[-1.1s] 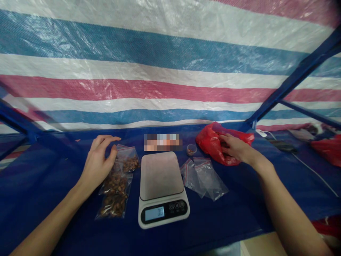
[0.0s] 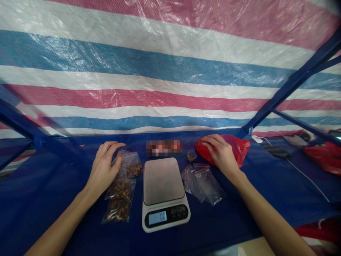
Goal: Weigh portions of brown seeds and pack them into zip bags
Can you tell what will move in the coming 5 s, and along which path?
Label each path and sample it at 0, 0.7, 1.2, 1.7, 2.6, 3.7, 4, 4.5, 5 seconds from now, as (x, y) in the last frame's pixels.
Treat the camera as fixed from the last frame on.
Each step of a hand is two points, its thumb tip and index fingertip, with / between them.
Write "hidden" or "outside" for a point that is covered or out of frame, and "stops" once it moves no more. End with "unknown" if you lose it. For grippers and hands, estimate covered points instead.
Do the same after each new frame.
right hand: (206, 142)/(200, 141) (189, 156)/(184, 155) (191, 154)/(186, 153) (203, 148)/(195, 149) (221, 143)/(216, 143) (213, 142)/(210, 141) (194, 154)/(190, 157) stops

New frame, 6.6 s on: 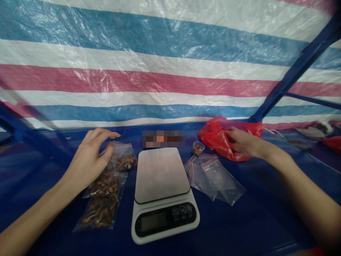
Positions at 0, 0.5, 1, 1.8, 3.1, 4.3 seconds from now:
right hand: (228, 140)/(219, 135) (230, 130)/(225, 133) (195, 141)/(198, 145) (199, 173)/(198, 172) unknown

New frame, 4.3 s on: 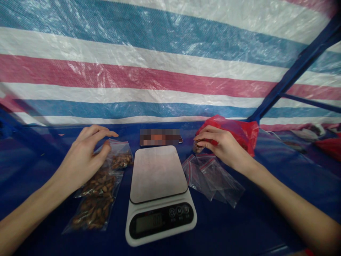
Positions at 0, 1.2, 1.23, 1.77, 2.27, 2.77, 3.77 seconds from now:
right hand: (197, 141)/(195, 144) (197, 144)/(196, 149) (197, 143)/(197, 149) (199, 138)/(199, 145) (202, 137)/(200, 143) (202, 138)/(192, 133) (229, 138)/(225, 138)

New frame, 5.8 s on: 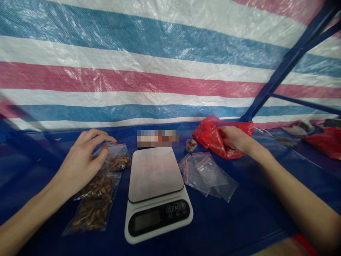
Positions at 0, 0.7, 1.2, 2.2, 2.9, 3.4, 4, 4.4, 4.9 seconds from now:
left hand: (107, 145)/(116, 143) (107, 146)/(116, 143) (109, 144)/(114, 144) (106, 143)/(112, 143) (104, 143)/(109, 142) stops
right hand: (221, 139)/(213, 135) (224, 122)/(218, 123) (195, 136)/(189, 134) (191, 140)/(186, 142) (194, 138)/(186, 138) (204, 138)/(191, 138) (203, 138)/(190, 141) (202, 139)/(191, 144) (206, 135)/(196, 142)

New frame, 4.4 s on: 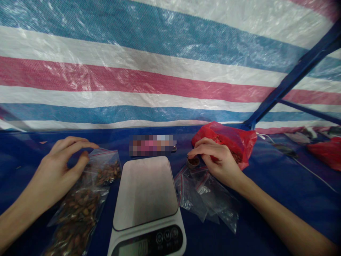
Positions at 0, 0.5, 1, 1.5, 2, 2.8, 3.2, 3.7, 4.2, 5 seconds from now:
small clear plastic cup: (193, 162) (193, 162) (193, 162) (193, 162) (193, 162) (193, 162) (173, 166) (151, 185) stops
clear zip bag with red seal line: (216, 203) (216, 203) (216, 203) (216, 203) (216, 203) (216, 203) (216, 203) (216, 203) (221, 202) (116, 116)
left hand: (90, 152)/(97, 149) (90, 152)/(97, 149) (90, 153)/(97, 149) (89, 152)/(99, 148) (88, 151)/(99, 147) (86, 152)/(97, 147) (87, 152)/(99, 148) (86, 151)/(98, 148) (85, 151)/(97, 147) (154, 120)/(161, 116)
right hand: (202, 151)/(189, 157) (206, 147)/(195, 155) (205, 147)/(195, 156) (204, 215)/(193, 239) outside (191, 165)/(190, 144) (171, 172)/(168, 143) (188, 169)/(183, 159) (209, 179)/(212, 184) (135, 111)/(143, 114)

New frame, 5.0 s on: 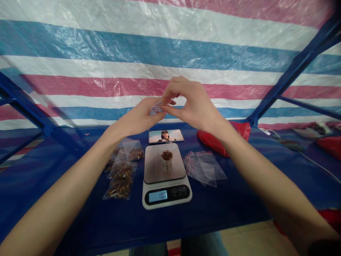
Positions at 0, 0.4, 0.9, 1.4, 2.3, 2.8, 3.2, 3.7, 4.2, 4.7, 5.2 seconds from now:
small clear plastic cup: (167, 160) (167, 160) (167, 160) (167, 160) (167, 160) (167, 160) (165, 158) (156, 147) (144, 140) (192, 140) hidden
clear zip bag with red seal line: (158, 109) (159, 108) (158, 115) (159, 120) (149, 138) (144, 146) (145, 147) (147, 149) (137, 146) (137, 152) (159, 135)
left hand: (170, 114)/(174, 112) (165, 112)/(170, 115) (168, 118)/(171, 122) (164, 123)/(165, 123) (168, 124)/(166, 122) (148, 143)/(151, 139) (149, 146)/(150, 145) (150, 151)/(153, 146) (152, 145)/(150, 140) (147, 135)/(145, 133) (164, 116)/(161, 124)
right hand: (160, 108)/(165, 110) (165, 107)/(164, 109) (163, 115)/(162, 120) (159, 133)/(157, 132) (159, 134)/(162, 137) (174, 165)/(171, 143) (164, 163)/(164, 153) (154, 155)/(154, 143) (145, 140)/(140, 134) (189, 138)/(192, 137) (171, 125)/(172, 137)

